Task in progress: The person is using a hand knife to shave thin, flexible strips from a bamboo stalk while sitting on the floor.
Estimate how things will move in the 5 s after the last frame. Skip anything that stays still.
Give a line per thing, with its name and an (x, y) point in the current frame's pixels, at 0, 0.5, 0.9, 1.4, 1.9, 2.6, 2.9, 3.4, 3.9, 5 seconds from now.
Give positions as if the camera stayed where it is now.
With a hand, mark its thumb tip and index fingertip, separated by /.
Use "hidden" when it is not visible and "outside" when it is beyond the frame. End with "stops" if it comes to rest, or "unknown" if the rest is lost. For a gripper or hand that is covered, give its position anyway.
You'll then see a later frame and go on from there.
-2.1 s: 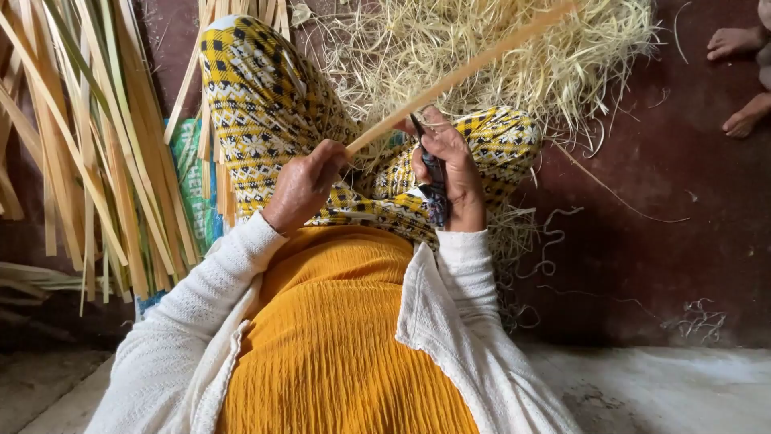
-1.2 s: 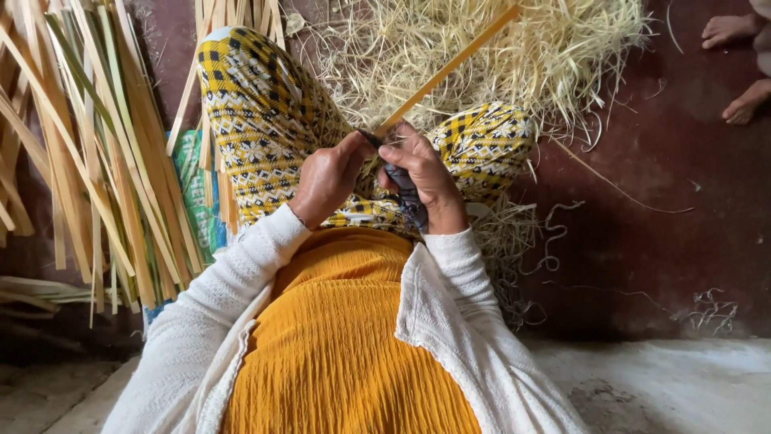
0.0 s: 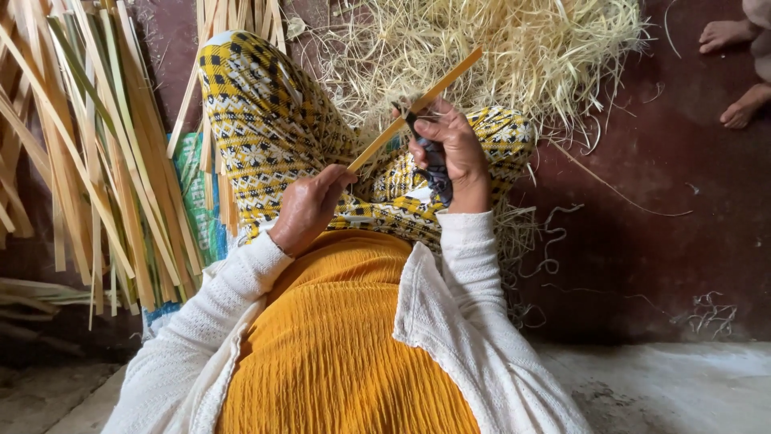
knife with dark cloth-wrapped handle: (430, 152) (510, 108) (391, 179) (428, 148) (470, 140) (400, 173) (415, 161) (448, 129) (402, 175) (413, 147)
short flat bamboo strip: (407, 118) (365, 137) (401, 99) (395, 122) (358, 132) (401, 105) (399, 118) (385, 142) (379, 114) (381, 128)
left hand: (343, 177)/(352, 177) (317, 195)/(325, 195) (351, 163)/(359, 168) (339, 183)/(350, 184) (325, 169)/(341, 189) (344, 158)/(364, 187) (341, 169)/(360, 197) (331, 188)/(343, 211) (330, 163)/(349, 186) (335, 173)/(347, 200)
right hand: (415, 122)/(415, 108) (522, 73)/(523, 52) (372, 155)/(366, 146) (417, 120)/(415, 104) (456, 89)/(454, 94) (381, 147)/(381, 136) (400, 134)/(402, 122) (440, 99)/(438, 76) (381, 138)/(376, 124) (399, 120)/(398, 110)

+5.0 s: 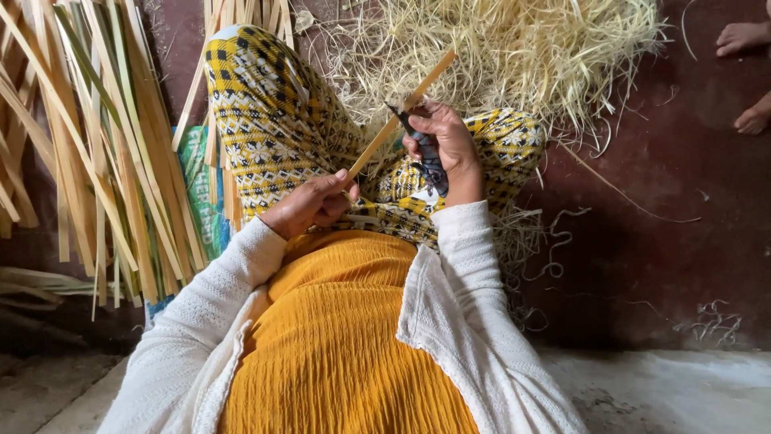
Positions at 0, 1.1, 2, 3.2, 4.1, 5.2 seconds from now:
knife with dark cloth-wrapped handle: (423, 145) (464, 128) (439, 131) (426, 124) (433, 146) (401, 170)
short flat bamboo strip: (392, 124) (439, 115) (105, 103) hidden hidden hidden
long flat bamboo strip: hidden hidden hidden (210, 45) (469, 84) (468, 62)
left hand: (343, 168)/(355, 197) (331, 187)/(335, 190) (168, 169)/(155, 160) (209, 89)/(209, 75) (321, 164)/(334, 152) (394, 149)/(402, 115)
right hand: (409, 117)/(408, 107) (475, 71)/(508, 64) (438, 83)/(438, 82) (427, 90)/(426, 83) (435, 114)/(426, 104) (407, 144)/(405, 110)

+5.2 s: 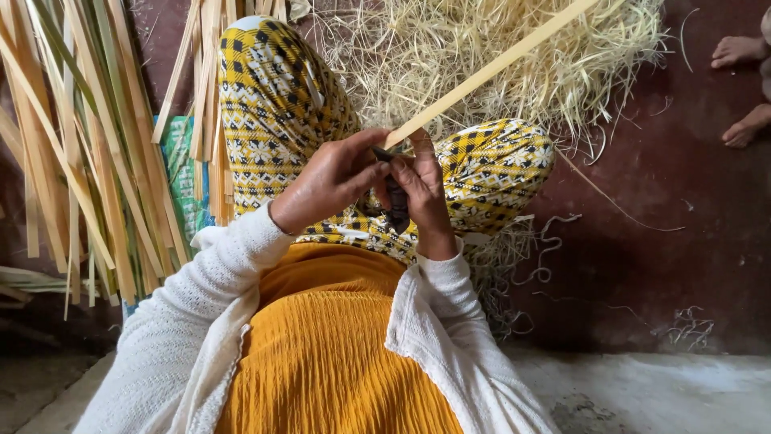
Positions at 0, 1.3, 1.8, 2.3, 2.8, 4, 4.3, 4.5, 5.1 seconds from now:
knife with dark cloth-wrapped handle: (394, 188) (406, 183) (419, 176) (432, 171) (475, 143) (390, 186) (393, 185) (395, 187) (411, 178)
long flat bamboo strip: (472, 82) (457, 118) (430, 130) (416, 142) (371, 164) (391, 126) (383, 134) (384, 133) (381, 149)
left hand: (388, 171)/(399, 133) (391, 167)/(384, 149) (364, 169)/(360, 154) (357, 180)/(354, 165) (338, 192)/(336, 175) (376, 159)/(365, 165) (377, 155)/(365, 165) (376, 152)/(358, 172) (367, 166)/(337, 191)
right hand: (401, 161)/(401, 124) (413, 159)/(412, 127) (427, 149)/(422, 117) (444, 148)/(445, 112) (498, 114)/(503, 87) (379, 157)/(384, 120) (383, 155)/(385, 129) (382, 155)/(381, 136) (406, 145)/(403, 132)

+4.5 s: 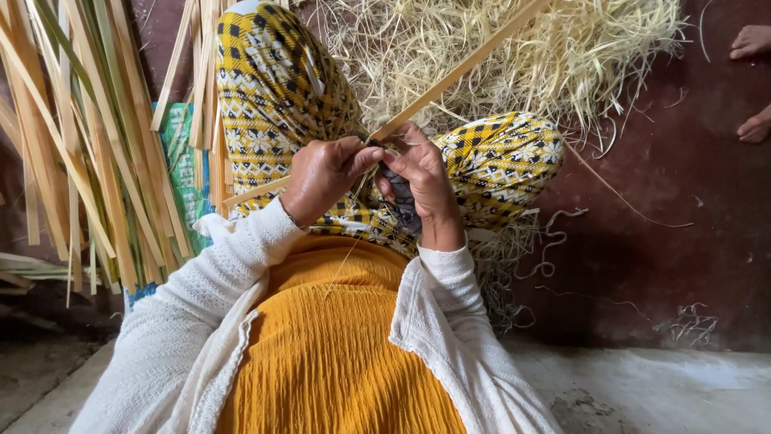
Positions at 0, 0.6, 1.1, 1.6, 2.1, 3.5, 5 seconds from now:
knife with dark cloth-wrapped handle: (399, 186) (415, 176) (481, 146) (430, 179) (404, 183) (393, 186) (443, 175)
long flat bamboo strip: (388, 129) (385, 147) (355, 176) (398, 106) (399, 133) (404, 117) (368, 171)
left hand: (379, 149)/(360, 170) (370, 165)/(339, 189) (341, 190)/(312, 213) (345, 154)/(354, 168) (362, 156)/(365, 163) (372, 154)/(377, 137) (353, 187)/(332, 212)
right hand: (385, 152)/(384, 132) (410, 142)/(407, 128) (487, 108)/(487, 96) (425, 139)/(422, 117) (394, 158)/(391, 138) (381, 160)/(384, 116) (444, 144)/(445, 133)

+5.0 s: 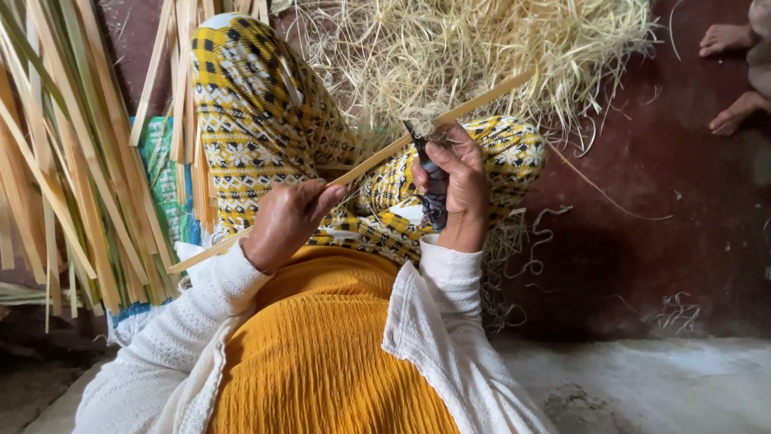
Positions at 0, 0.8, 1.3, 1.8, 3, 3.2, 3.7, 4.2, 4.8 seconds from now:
knife with dark cloth-wrapped handle: (430, 174) (430, 180) (402, 184) (438, 177) (502, 179) (418, 199) (390, 201) (418, 192) (453, 173)
long flat bamboo strip: (357, 172) (391, 109) (416, 117) (399, 147) (361, 157) (389, 133) (399, 139) (386, 166) (365, 193)
left hand: (342, 188)/(322, 213) (347, 155)/(356, 163) (373, 154)/(380, 153) (347, 184)/(357, 186) (303, 194)/(317, 219) (332, 178)/(346, 207) (337, 176)/(342, 210) (330, 198)/(335, 232) (318, 215)/(318, 249)
right hand: (430, 143)/(430, 133) (430, 135)/(443, 107) (398, 154)/(395, 143) (442, 144)/(442, 131) (524, 121)/(513, 89) (406, 164)/(403, 125) (371, 177)/(374, 177) (406, 161)/(407, 161) (450, 143)/(442, 144)

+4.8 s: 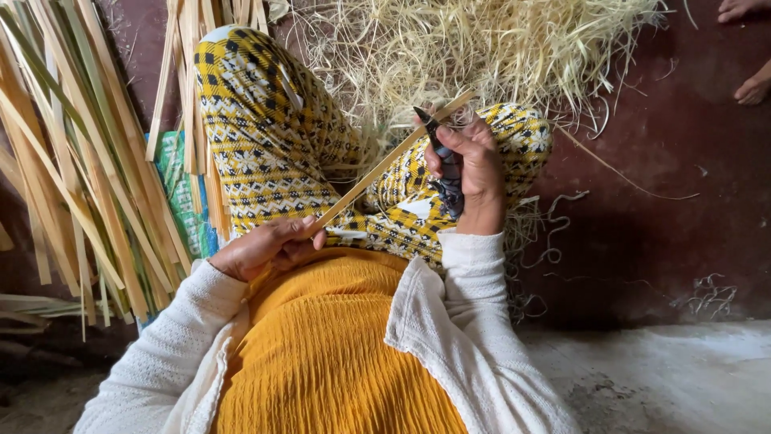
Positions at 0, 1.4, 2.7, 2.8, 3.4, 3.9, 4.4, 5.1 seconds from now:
knife with dark cloth-wrapped handle: (446, 159) (447, 135) (385, 158) (384, 160) (371, 185) (375, 183) (376, 184) (435, 148)
long flat bamboo strip: (361, 187) (352, 175) (396, 60) (398, 58) (377, 91) (363, 121) (369, 116) (364, 148)
left hand: (316, 212)/(319, 246) (296, 216)/(311, 243) (336, 152)/(343, 127) (340, 148)/(353, 134) (360, 154)/(358, 166) (356, 152)/(347, 166) (356, 152)/(344, 168) (342, 172)/(321, 204)
right hand: (439, 128)/(431, 131) (443, 101)/(439, 84) (376, 124)/(367, 111) (379, 125)/(369, 122) (353, 146)/(361, 117) (361, 147)/(356, 125) (362, 146)/(358, 134) (434, 102)/(433, 102)

